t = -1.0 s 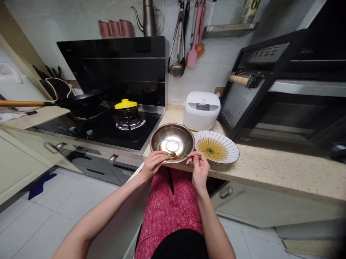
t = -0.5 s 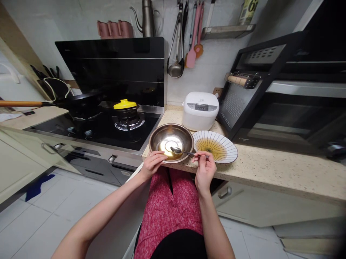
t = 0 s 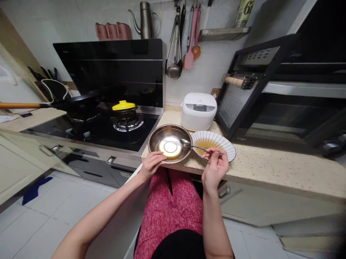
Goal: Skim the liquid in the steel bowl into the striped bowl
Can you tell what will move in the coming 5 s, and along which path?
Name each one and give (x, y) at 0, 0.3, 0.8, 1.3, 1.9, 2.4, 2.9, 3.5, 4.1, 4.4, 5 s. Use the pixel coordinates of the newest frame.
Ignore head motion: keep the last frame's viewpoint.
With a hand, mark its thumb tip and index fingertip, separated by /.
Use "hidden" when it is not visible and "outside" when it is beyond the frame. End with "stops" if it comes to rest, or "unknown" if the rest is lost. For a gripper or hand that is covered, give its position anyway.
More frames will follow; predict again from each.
metal spoon: (194, 147) (206, 147) (214, 151) (210, 149) (178, 157) (176, 157) (179, 154) (194, 146) (212, 150) (210, 149) (189, 153)
right hand: (216, 151)/(212, 152) (230, 153)/(225, 154) (224, 159)/(219, 157) (223, 162)/(217, 159) (191, 158)/(186, 160) (190, 157)/(186, 159) (196, 157)/(192, 159) (214, 151)/(210, 152) (223, 158)/(217, 156) (211, 161)/(204, 157) (203, 161)/(198, 161)

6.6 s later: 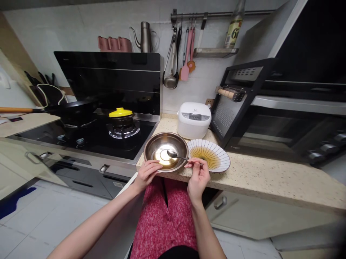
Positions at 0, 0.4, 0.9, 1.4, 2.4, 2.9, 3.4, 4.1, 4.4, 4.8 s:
metal spoon: (181, 158) (195, 152) (208, 158) (207, 156) (172, 164) (172, 165) (176, 162) (194, 151) (205, 151) (207, 158)
right hand: (197, 161)/(192, 162) (214, 156)/(209, 158) (221, 165)/(215, 164) (214, 167)/(208, 164) (186, 164)/(182, 166) (187, 163)/(183, 165) (193, 163)/(189, 164) (213, 153)/(208, 155) (226, 155)/(221, 156) (218, 163)/(212, 162)

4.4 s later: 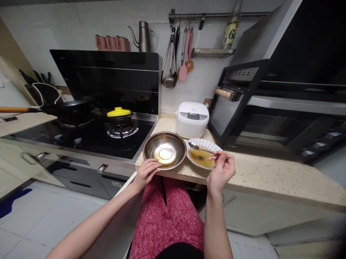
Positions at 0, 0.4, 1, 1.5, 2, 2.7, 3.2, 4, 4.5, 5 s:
metal spoon: (203, 150) (205, 157) (204, 154) (172, 163) (170, 162) (175, 159) (188, 151) (201, 156) (189, 157) (171, 164)
right hand: (223, 153)/(219, 155) (215, 161)/(210, 161) (211, 167)/(206, 164) (185, 164)/(181, 166) (182, 163)/(179, 165) (191, 161)/(187, 162) (208, 154)/(203, 155) (204, 165)/(200, 163) (206, 168)/(201, 167) (184, 164)/(180, 166)

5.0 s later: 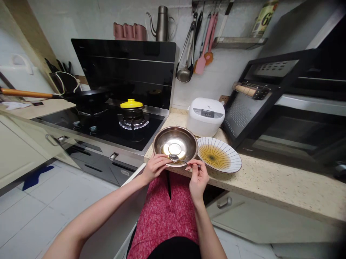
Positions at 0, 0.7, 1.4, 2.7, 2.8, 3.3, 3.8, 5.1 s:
metal spoon: (181, 160) (181, 161) (179, 157) (193, 149) (198, 149) (214, 152) (211, 155) (180, 158)
right hand: (195, 162)/(190, 164) (194, 161)/(190, 163) (191, 159)/(187, 160) (213, 154)/(207, 155) (217, 152)/(212, 154) (233, 159)/(227, 159) (214, 165)/(207, 161) (193, 159)/(189, 160)

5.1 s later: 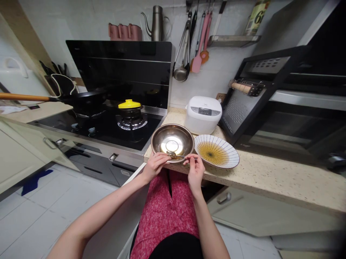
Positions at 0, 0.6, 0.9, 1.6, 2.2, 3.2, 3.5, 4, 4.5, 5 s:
metal spoon: (179, 156) (181, 154) (186, 151) (208, 146) (213, 153) (182, 156) (180, 156) (180, 154) (187, 152) (200, 148)
right hand: (192, 156)/(188, 158) (199, 157)/(194, 158) (204, 155)/(199, 156) (230, 153)/(225, 154) (221, 161)/(215, 159) (197, 157)/(192, 158) (193, 156)/(189, 158) (196, 157)/(192, 158) (204, 156)/(199, 157) (223, 153)/(217, 154)

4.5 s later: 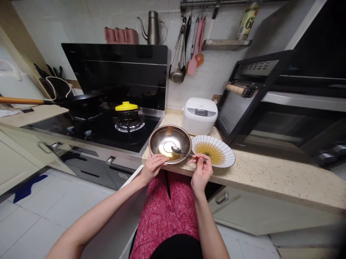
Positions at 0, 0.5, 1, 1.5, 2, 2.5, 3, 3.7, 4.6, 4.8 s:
metal spoon: (184, 153) (197, 148) (211, 153) (208, 152) (187, 155) (178, 158) (177, 157) (188, 151) (214, 154) (210, 152)
right hand: (201, 157)/(196, 157) (219, 153)/(214, 154) (228, 158)/(223, 159) (211, 162)/(205, 160) (204, 160)/(199, 160) (191, 157)/(187, 159) (191, 157)/(187, 158) (207, 155)/(202, 155) (222, 162)/(217, 160) (211, 163)/(206, 161)

